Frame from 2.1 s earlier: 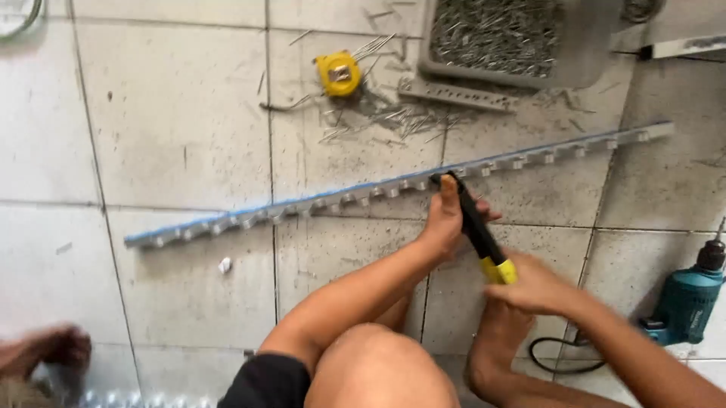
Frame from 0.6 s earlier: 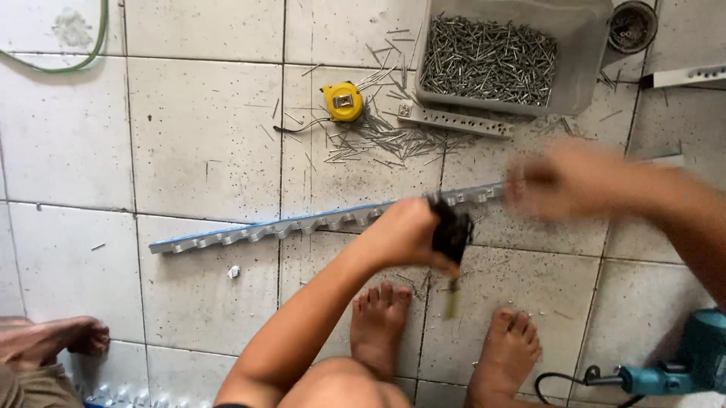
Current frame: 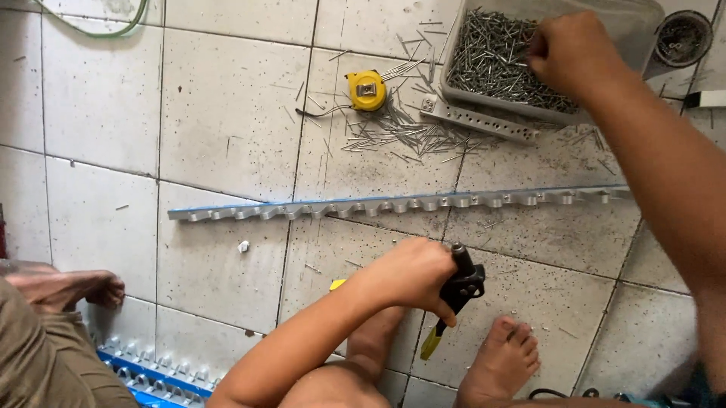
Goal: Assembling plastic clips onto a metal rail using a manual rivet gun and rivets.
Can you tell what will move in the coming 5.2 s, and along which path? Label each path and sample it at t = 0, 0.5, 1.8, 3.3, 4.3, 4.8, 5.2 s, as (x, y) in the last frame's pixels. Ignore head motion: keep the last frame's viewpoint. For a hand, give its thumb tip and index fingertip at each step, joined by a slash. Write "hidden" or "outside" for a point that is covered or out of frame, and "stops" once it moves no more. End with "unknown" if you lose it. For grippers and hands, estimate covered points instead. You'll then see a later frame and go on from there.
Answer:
black rivet gun with yellow grips: (456, 289) (470, 279) (490, 276) (481, 233) (497, 234) (488, 242) (496, 235)
long metal rail with clips and blue film: (437, 202) (437, 202) (437, 202) (426, 188) (445, 182) stops
left hand: (446, 327)/(434, 280) (451, 300)/(453, 270) (497, 311)/(477, 263) (447, 204)/(427, 222) (482, 196)/(500, 221) (461, 198)/(490, 221) (469, 183)/(502, 215)
right hand: (542, 60)/(539, 55) (489, 233)/(474, 222) (533, 288)/(508, 219) (492, 296)/(494, 292) (507, 316)/(522, 290) (506, 320)/(510, 298) (493, 295)/(506, 284)

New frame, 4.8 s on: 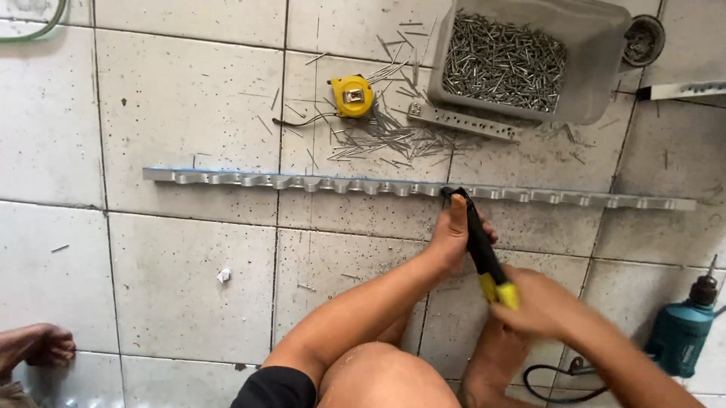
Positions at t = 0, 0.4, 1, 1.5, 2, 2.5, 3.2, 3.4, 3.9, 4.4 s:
black rivet gun with yellow grips: (478, 240) (481, 232) (476, 226) (513, 239) (458, 259) (466, 245) (475, 250) (492, 232) (508, 229) (418, 259)
small silver rivet: hidden hidden hidden hidden hidden (481, 195) (489, 213) hidden hidden hidden
left hand: (454, 201)/(478, 220) (455, 185)/(485, 213) (450, 178)/(481, 205) (524, 273)/(508, 243) (452, 271)/(437, 247) (447, 242)/(441, 238) (455, 242)/(452, 244) (490, 263)/(473, 229) (504, 261)/(482, 224) (414, 288)/(397, 252)
right hand: (500, 312)/(500, 290) (484, 289)/(493, 277) (474, 272)/(487, 269) (566, 341)/(587, 349) (514, 57)/(502, 50) (495, 186)/(489, 180) (499, 207)/(492, 211) (534, 250)/(497, 180) (467, 288)/(480, 272) (340, 100)/(343, 97)

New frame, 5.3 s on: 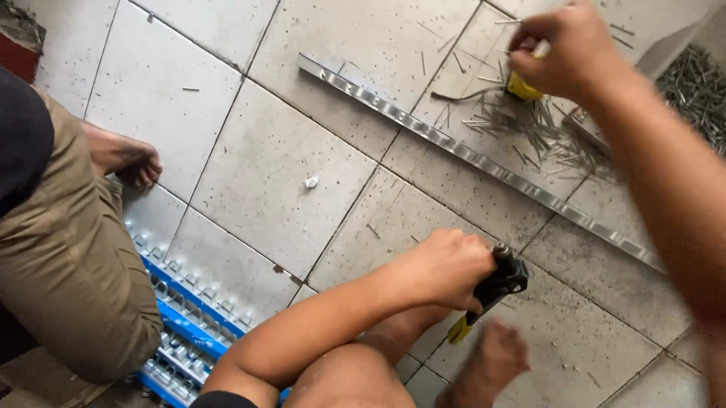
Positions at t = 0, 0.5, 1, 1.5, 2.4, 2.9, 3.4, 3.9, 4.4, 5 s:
black rivet gun with yellow grips: (493, 286) (565, 300) (566, 305) (585, 303) (573, 268) (570, 262) (587, 266) (562, 263) (559, 258) (549, 257)
small silver rivet: (509, 22) (612, 261) (609, 273) (604, 253) hidden hidden hidden hidden hidden hidden
left hand: (470, 304)/(475, 272) (540, 291)/(542, 280) (533, 293)/(550, 279) (567, 357)/(562, 294) (572, 238)/(581, 237) (586, 231)/(566, 246) (575, 225)/(573, 248) (560, 209)/(571, 247) (550, 198)/(566, 237) (547, 198)/(558, 234)
right hand: (522, 52)/(516, 51) (614, 264)/(625, 267) (611, 268)/(634, 267) (643, 300)/(629, 254) (581, 334)/(584, 321) (567, 330)/(560, 313) (600, 334)/(608, 321) (556, 340)/(573, 341) (549, 329)/(554, 327) (523, 310)/(542, 305)

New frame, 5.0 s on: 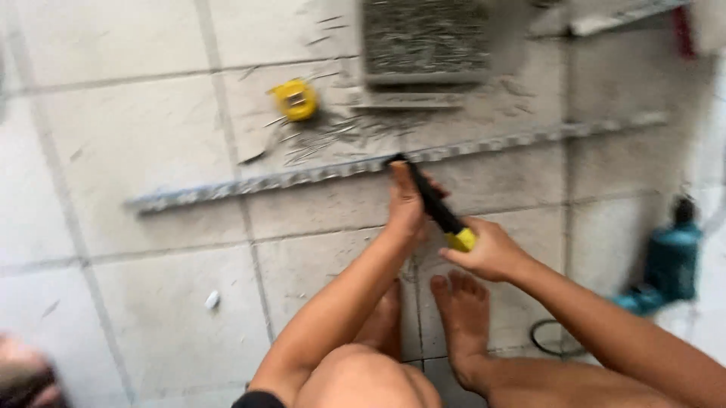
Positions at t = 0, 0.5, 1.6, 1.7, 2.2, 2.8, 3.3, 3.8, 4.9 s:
black rivet gun with yellow grips: (431, 202) (442, 205) (414, 248) (416, 246) (422, 239) (420, 190) (418, 189) (425, 184) (422, 194)
left hand: (392, 161)/(426, 180) (446, 174)/(433, 186) (414, 280)/(395, 241) (414, 277)/(397, 238) (407, 266)/(400, 239) (406, 149)/(410, 166) (392, 156)/(408, 166) (393, 147)/(420, 161) (370, 159)/(413, 169)
right hand: (442, 256)/(457, 239) (473, 272)/(489, 264) (433, 34)/(430, 35) (418, 112)/(424, 112) (413, 193)/(399, 191) (438, 250)/(444, 240) (446, 241)/(454, 228) (449, 228)/(461, 226) (457, 250)/(467, 210)

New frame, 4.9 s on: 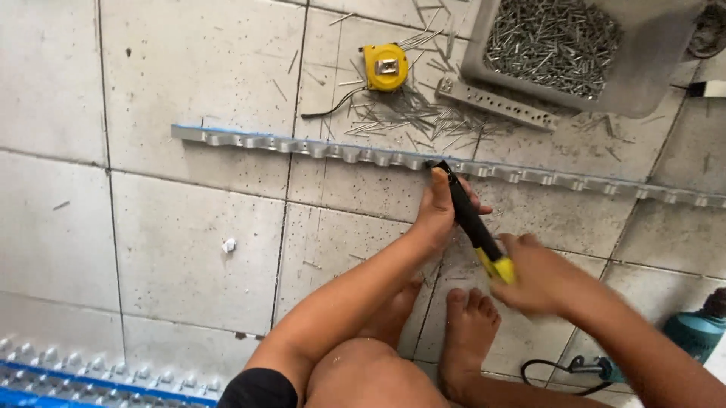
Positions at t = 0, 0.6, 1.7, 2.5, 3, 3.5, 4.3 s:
black rivet gun with yellow grips: (468, 218) (468, 208) (468, 282) (469, 271) (457, 212) (450, 205) (486, 212)
left hand: (428, 169)/(467, 190) (441, 171)/(470, 188) (450, 309)/(443, 270) (439, 282)/(443, 266) (485, 222)/(466, 213) (446, 173)/(446, 190) (472, 178)/(490, 191)
right hand: (488, 284)/(505, 243) (473, 261)/(490, 258) (536, 55)/(534, 41) (480, 233)/(480, 228) (511, 315)/(491, 251) (459, 273)/(467, 256) (492, 259)/(507, 264)

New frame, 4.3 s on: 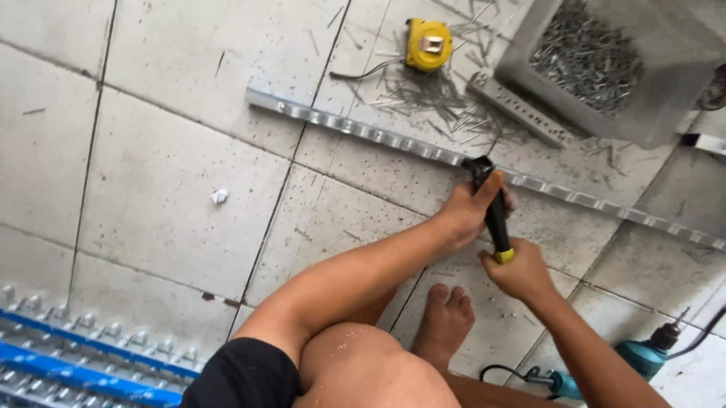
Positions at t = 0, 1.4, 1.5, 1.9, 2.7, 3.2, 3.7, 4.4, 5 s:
black rivet gun with yellow grips: (495, 213) (489, 224) (487, 219) (504, 222) (480, 272) (484, 274) (480, 279) (463, 274) (533, 328)
long metal rail with clips and blue film: (513, 178) (513, 178) (513, 178) (513, 178) (554, 164) (549, 202) (551, 180) (569, 171) (569, 171)
left hand: (496, 176)/(506, 193) (469, 173)/(495, 204) (467, 172)/(494, 202) (520, 239)/(510, 218) (462, 307)/(451, 262) (469, 310)/(454, 263) (470, 318)/(450, 266) (443, 294)/(444, 261) (516, 326)/(502, 314)
right hand: (487, 260)/(499, 267) (477, 282)/(489, 271) (474, 269)/(486, 265) (514, 310)/(530, 311) (516, 182)/(539, 157) (521, 195)/(531, 165) (524, 190)/(525, 167) (568, 52)/(565, 32) (628, 374)/(647, 359)

